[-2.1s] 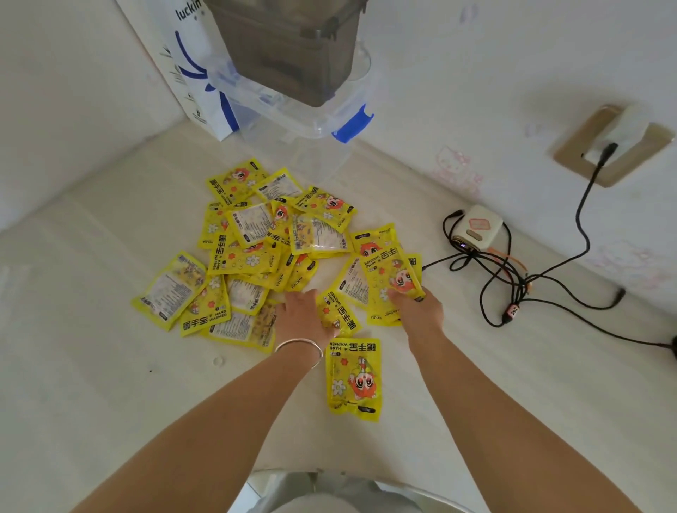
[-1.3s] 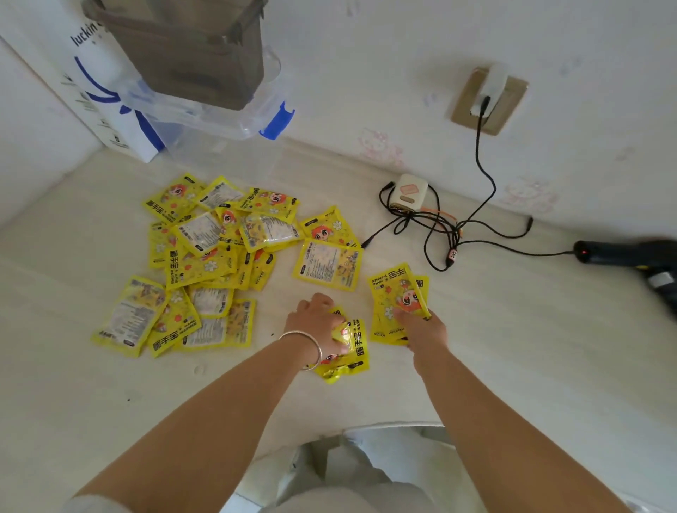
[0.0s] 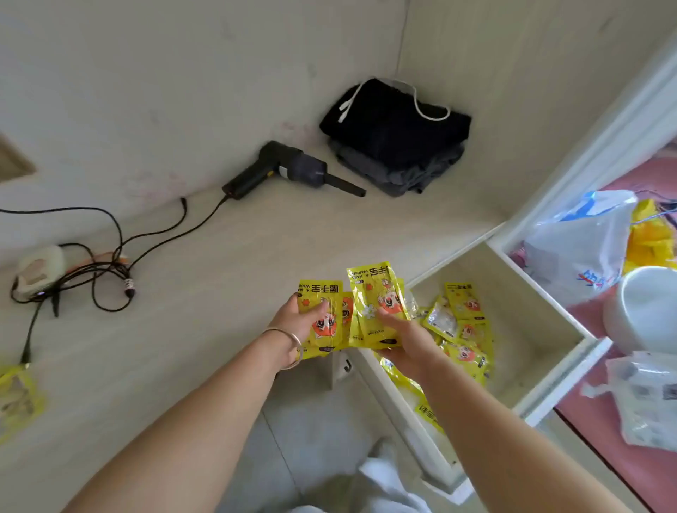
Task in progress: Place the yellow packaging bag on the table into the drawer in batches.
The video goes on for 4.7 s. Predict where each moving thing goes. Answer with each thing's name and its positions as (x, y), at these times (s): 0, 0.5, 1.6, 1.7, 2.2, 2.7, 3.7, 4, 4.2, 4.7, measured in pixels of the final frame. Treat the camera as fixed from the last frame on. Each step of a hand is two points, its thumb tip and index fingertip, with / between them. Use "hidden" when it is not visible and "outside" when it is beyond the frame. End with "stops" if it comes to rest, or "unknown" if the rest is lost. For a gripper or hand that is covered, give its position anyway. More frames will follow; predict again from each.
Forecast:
bunch of yellow packets: (377, 305) (492, 330) (469, 297) (469, 297) hidden hidden hidden hidden hidden hidden
bunch of yellow packets: (323, 315) (444, 324) hidden hidden hidden hidden hidden hidden hidden hidden
left hand: (329, 300)/(323, 296) (452, 328)/(438, 317) (427, 299)/(427, 293) (404, 293)/(407, 283) (109, 428)/(109, 416) outside outside outside outside outside
right hand: (375, 313)/(369, 309) (492, 328)/(489, 332) (456, 302)/(454, 296) (423, 291)/(419, 285) (184, 389)/(166, 392) outside outside outside outside outside

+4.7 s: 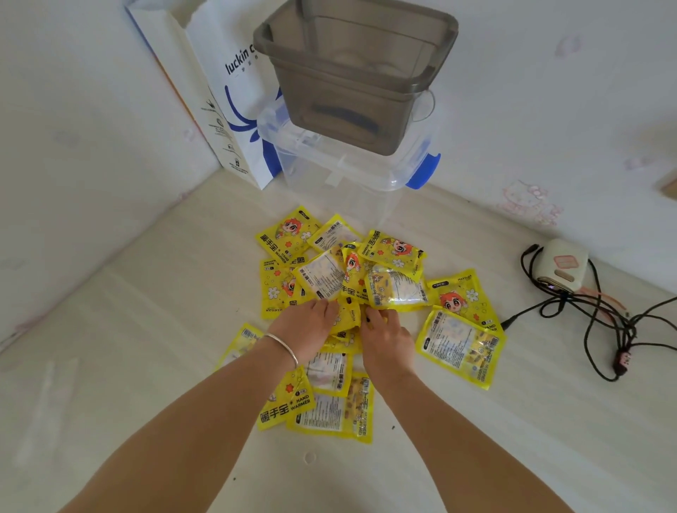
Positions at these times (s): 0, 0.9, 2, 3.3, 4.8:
bunch of yellow packets: (338, 315) (328, 298) outside outside hidden
bunch of yellow packets: (372, 320) (411, 332) outside outside hidden
bunch of yellow packets: (259, 370) (259, 370) hidden hidden (263, 356)
left hand: (316, 325)/(330, 298) (331, 302)/(313, 294) outside outside (274, 368)/(219, 364)
right hand: (376, 369)/(366, 347) (440, 360)/(431, 354) outside outside (369, 380)/(372, 361)

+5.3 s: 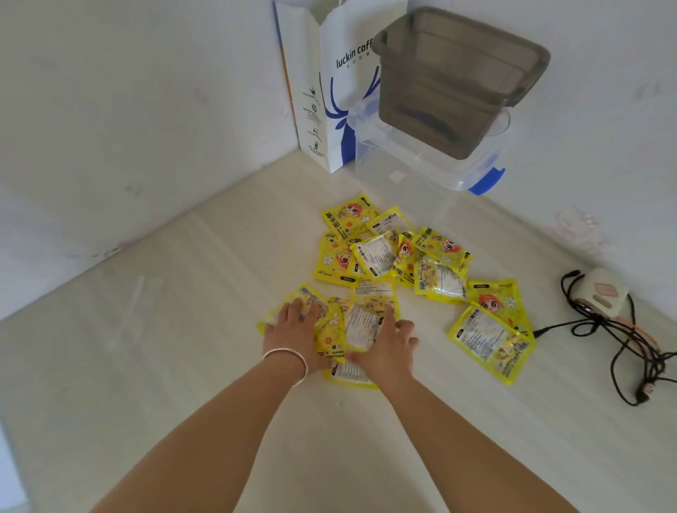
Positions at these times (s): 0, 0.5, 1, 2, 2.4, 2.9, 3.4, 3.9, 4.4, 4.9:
bunch of yellow packets: (305, 319) (305, 321) (313, 316) (408, 311) (647, 476) outside outside outside outside outside
bunch of yellow packets: (360, 338) (351, 335) (369, 332) (453, 362) outside outside outside outside outside outside
left hand: (335, 360)/(314, 297) (312, 327)/(323, 304) (323, 321)/(318, 324) (412, 315)/(405, 337) (623, 479)/(608, 482) outside outside outside outside outside
right hand: (345, 352)/(389, 305) (338, 309)/(363, 308) (384, 326)/(398, 316) (455, 361)/(456, 350) outside outside outside outside outside outside

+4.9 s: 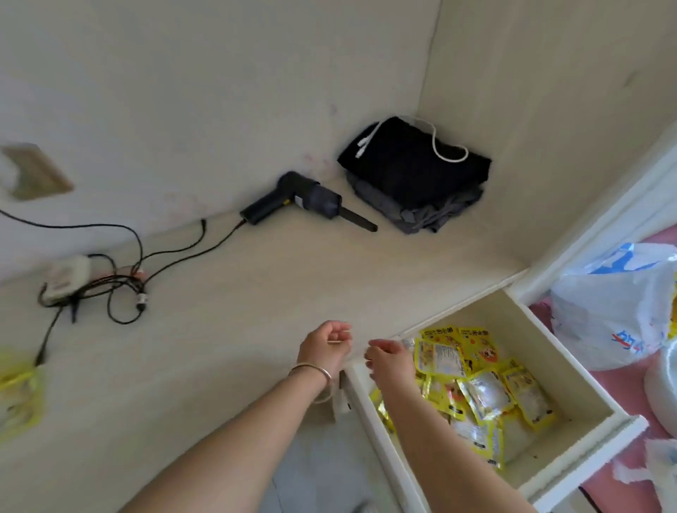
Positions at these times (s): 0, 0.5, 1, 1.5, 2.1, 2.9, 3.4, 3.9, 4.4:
left hand: (349, 342)/(354, 329) outside outside outside outside outside outside outside outside
right hand: (368, 354)/(364, 344) (81, 425)/(67, 426) outside outside outside outside/(7, 374) outside outside outside

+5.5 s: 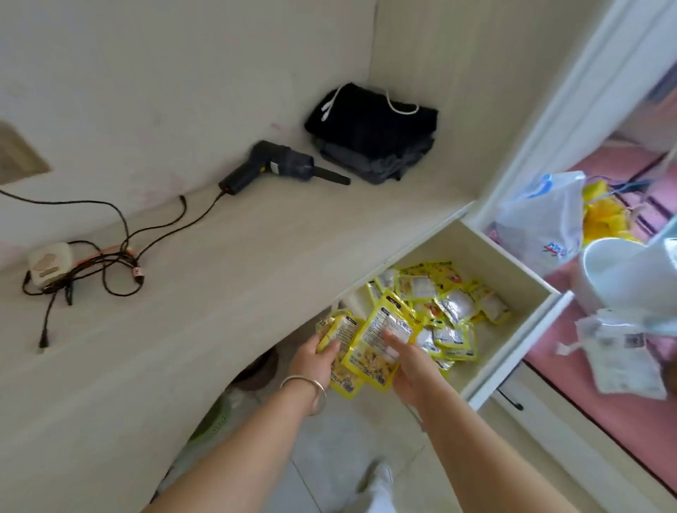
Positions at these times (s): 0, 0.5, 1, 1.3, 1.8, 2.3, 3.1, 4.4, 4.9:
bunch of yellow packets: (341, 349) (421, 325) (406, 337) (406, 335) hidden hidden hidden hidden hidden
bunch of yellow packets: (381, 341) (446, 359) (426, 381) (423, 380) (424, 390) stops
left hand: (339, 338)/(336, 332) (431, 331)/(429, 332) (405, 338)/(408, 329) (410, 332)/(408, 320) (393, 299)/(395, 296) (179, 394)/(183, 387) outside outside outside
right hand: (378, 334)/(376, 334) (448, 331)/(452, 349) (433, 354)/(453, 362) (439, 345)/(460, 342) (396, 304)/(388, 304) (223, 373)/(213, 372) outside outside outside

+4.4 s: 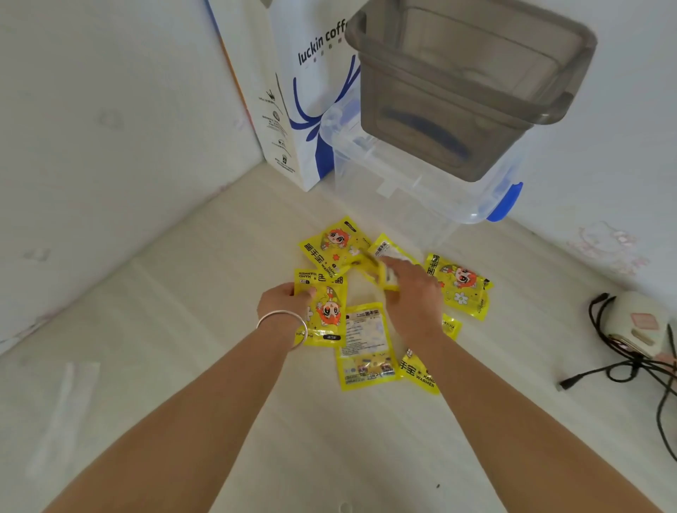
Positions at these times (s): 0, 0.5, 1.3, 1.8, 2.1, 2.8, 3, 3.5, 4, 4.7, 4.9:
bunch of yellow packets: (320, 309) (347, 346) (391, 392) outside outside outside outside outside outside hidden hidden
bunch of yellow packets: (387, 269) (395, 326) (443, 389) outside outside outside outside outside outside hidden hidden
left hand: (313, 288)/(314, 290) (330, 322)/(336, 329) (391, 376)/(401, 368) outside outside outside outside outside outside outside (434, 452)/(449, 456)
right hand: (388, 283)/(384, 253) (375, 316)/(378, 316) (432, 370)/(417, 359) outside outside outside outside outside outside outside outside

